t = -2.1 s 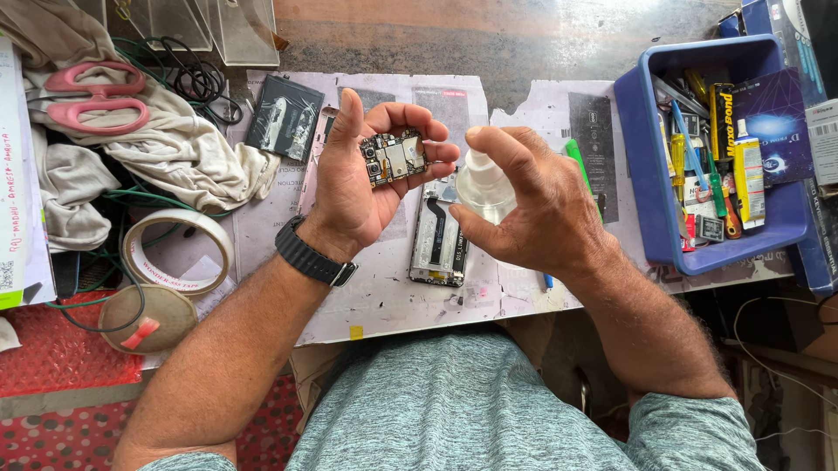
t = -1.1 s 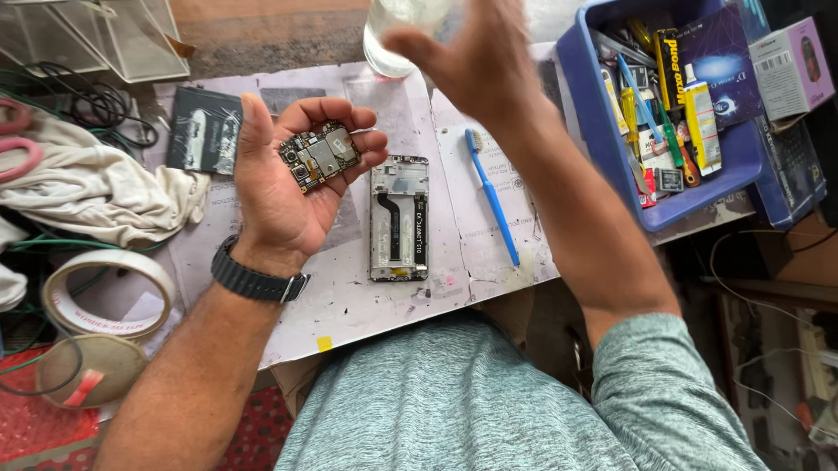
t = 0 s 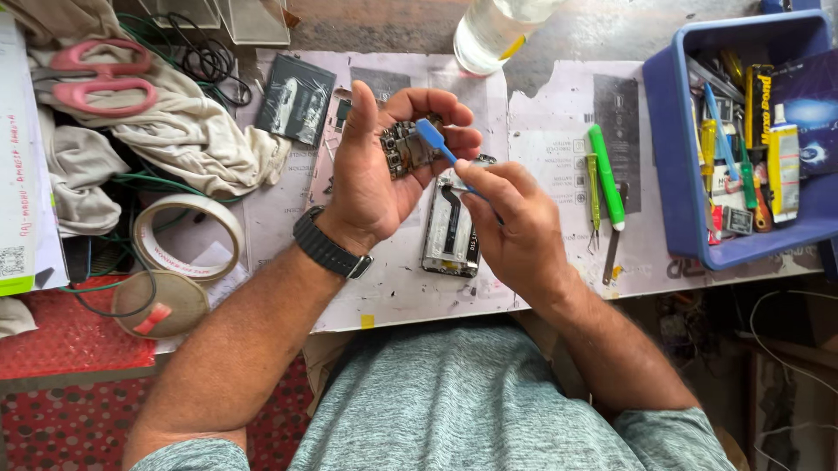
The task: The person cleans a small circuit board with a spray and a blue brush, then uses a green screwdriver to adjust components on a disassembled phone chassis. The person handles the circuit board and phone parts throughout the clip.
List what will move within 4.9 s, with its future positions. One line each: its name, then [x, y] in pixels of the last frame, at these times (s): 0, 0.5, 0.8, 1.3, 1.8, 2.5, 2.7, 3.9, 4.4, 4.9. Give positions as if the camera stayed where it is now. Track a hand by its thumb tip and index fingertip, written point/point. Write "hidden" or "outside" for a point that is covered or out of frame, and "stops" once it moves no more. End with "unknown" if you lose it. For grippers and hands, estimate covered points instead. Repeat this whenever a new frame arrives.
small phone circuit board: [411, 147] [418, 149] [416, 148] [419, 153] [417, 154] [421, 157] [420, 158] [410, 145] [426, 155] [418, 154]
blue toothbrush: [463, 170] [436, 184] [446, 164] [440, 178] [451, 163] [459, 163] [453, 165] [453, 195] [456, 175] [460, 169]
left hand: [347, 93]/[451, 107] [344, 93]/[455, 111] [347, 92]/[455, 112] [350, 97]/[461, 116] [350, 98]/[459, 119] [349, 101]/[460, 122] [349, 102]/[460, 121] [324, 97]/[443, 105] [349, 108]/[465, 111] [348, 105]/[462, 97]
right hand: [464, 203]/[455, 175] [454, 200]/[441, 173] [455, 198]/[445, 171] [456, 198]/[445, 169] [457, 199]/[448, 171] [459, 198]/[451, 167] [459, 195]/[451, 167] [451, 225]/[445, 195] [458, 196]/[454, 167] [468, 196]/[462, 164]

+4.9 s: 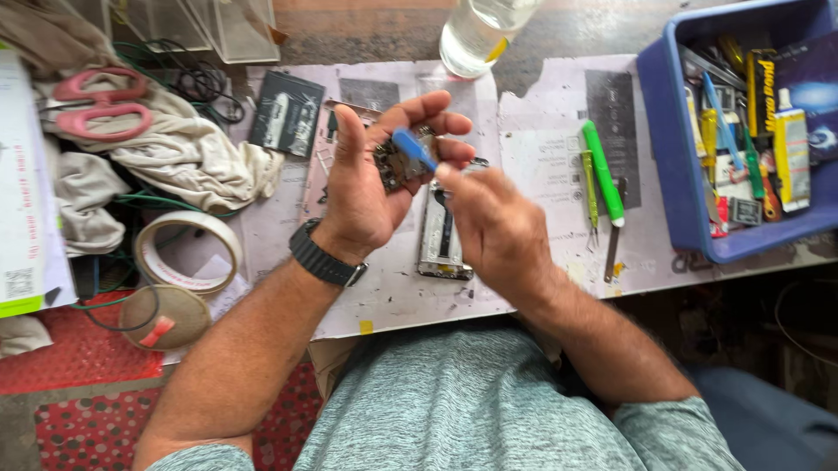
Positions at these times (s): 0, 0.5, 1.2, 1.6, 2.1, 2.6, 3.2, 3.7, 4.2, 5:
blue toothbrush: [439, 171] [445, 165] [476, 158] [466, 167] [465, 155] [467, 175] [466, 184] [473, 192] [467, 187] [453, 192]
left hand: [330, 116]/[446, 100] [327, 114]/[443, 97] [319, 109]/[438, 98] [319, 106]/[442, 101] [327, 113]/[446, 105] [310, 104]/[434, 96] [313, 104]/[429, 104] [307, 109]/[424, 104] [309, 103]/[425, 95] [315, 108]/[429, 97]
right hand: [458, 197]/[448, 166] [459, 198]/[452, 163] [478, 190]/[474, 159] [479, 191]/[472, 161] [478, 193]/[470, 158] [473, 205]/[465, 172] [471, 220]/[462, 192] [478, 223]/[469, 194] stops

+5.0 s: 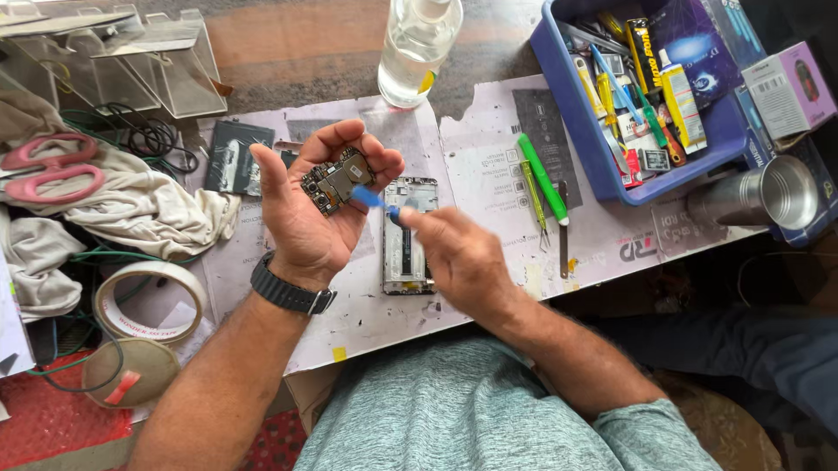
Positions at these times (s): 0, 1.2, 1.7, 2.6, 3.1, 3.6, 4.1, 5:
blue toothbrush: [394, 212] [404, 205] [381, 220] [368, 223] [371, 215] [369, 213] [378, 190] [400, 208]
left hand: [244, 153]/[356, 129] [232, 161]/[348, 138] [237, 161]/[354, 139] [247, 166]/[365, 140] [245, 168]/[364, 135] [252, 168]/[372, 143] [258, 169]/[375, 141] [241, 160]/[360, 135]
right hand: [423, 232]/[409, 208] [414, 232]/[397, 210] [399, 241]/[382, 219] [396, 244]/[376, 219] [390, 242]/[371, 217] [388, 234]/[372, 206] [393, 223]/[381, 195] [416, 235]/[401, 210]

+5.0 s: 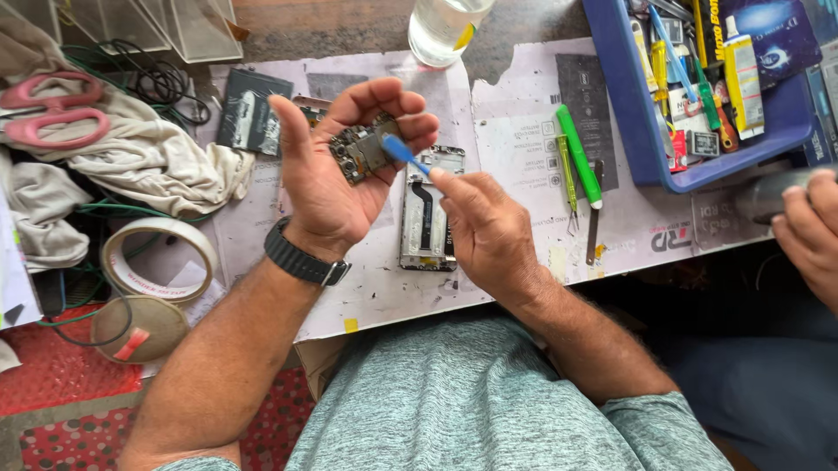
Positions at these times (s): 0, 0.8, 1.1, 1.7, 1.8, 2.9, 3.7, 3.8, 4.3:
small phone circuit board: [367, 148] [374, 151] [364, 146] [362, 146] [364, 145] [374, 129] [343, 121] [338, 125] [331, 123]
blue toothbrush: [429, 173] [425, 169] [434, 175] [418, 198] [405, 200] [420, 197] outside outside [743, 275]
tall steel tumbler: [779, 196] [779, 196] [779, 196] [779, 196] [779, 196] [779, 196] [795, 193] [792, 202] [738, 224]
left hand: [262, 107]/[392, 89] [273, 110]/[402, 95] [264, 104]/[391, 94] [261, 104]/[387, 92] [263, 107]/[387, 90] [274, 104]/[394, 97] [332, 92]/[351, 94] [327, 92]/[348, 94] [322, 94]/[342, 99]
right hand: [444, 204]/[432, 175] [448, 186]/[437, 158] [450, 205]/[440, 176] [435, 217]/[422, 189] [426, 224]/[411, 197] [450, 228]/[431, 193] [835, 236]/outside [821, 236]/outside [755, 258]/[777, 252]

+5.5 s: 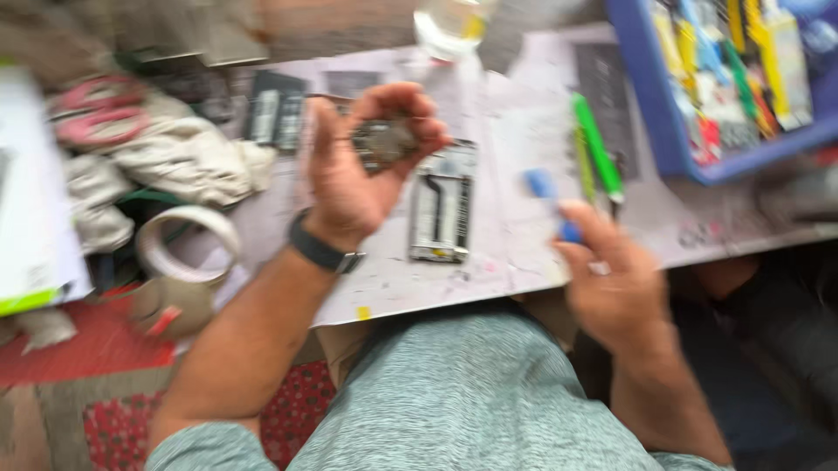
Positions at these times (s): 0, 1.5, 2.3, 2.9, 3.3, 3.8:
blue toothbrush: [566, 225] [396, 187] [397, 192] [429, 153] [444, 163] [495, 178]
left hand: [301, 108]/[404, 96] [286, 102]/[407, 90] [281, 104]/[403, 97] [293, 100]/[416, 90] [296, 101]/[418, 88] [314, 92]/[413, 78]
right hand: [559, 245]/[573, 205] [422, 211]/[407, 172] [425, 214]/[411, 178] [439, 183]/[435, 142] [461, 192]/[455, 151] [501, 200]/[501, 166]

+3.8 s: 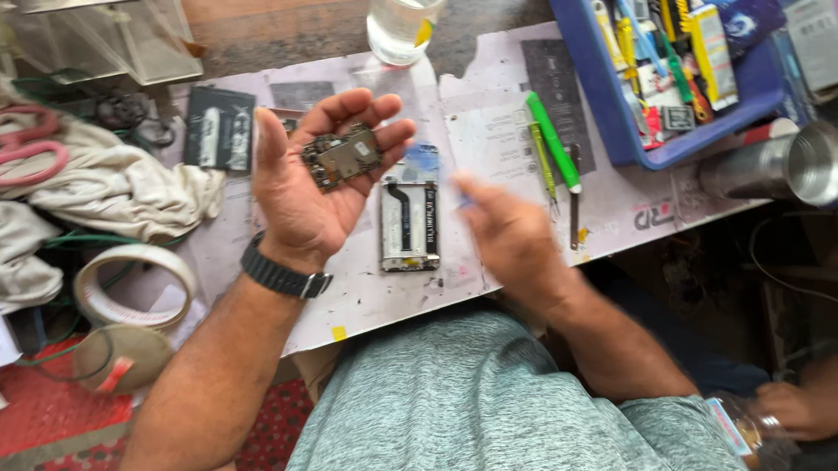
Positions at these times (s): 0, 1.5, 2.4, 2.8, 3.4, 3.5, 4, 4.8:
small phone circuit board: [342, 156] [364, 178] [431, 174] [428, 175] [430, 177] [431, 177] [443, 168] [442, 173]
blue toothbrush: [456, 191] [518, 120] stops
left hand: [255, 119]/[361, 95] [251, 123]/[387, 100] [393, 164]/[405, 154] [391, 165]/[404, 157] [385, 160]/[405, 161] [381, 157]/[404, 159] [344, 133]/[356, 124] [394, 172]/[396, 131]
right hand: [462, 211]/[460, 178] [392, 200]/[394, 130] [444, 195]/[477, 136] [441, 196]/[474, 137] [442, 196]/[475, 139] [444, 195]/[476, 139] [457, 189]/[484, 130] [454, 195]/[484, 139]

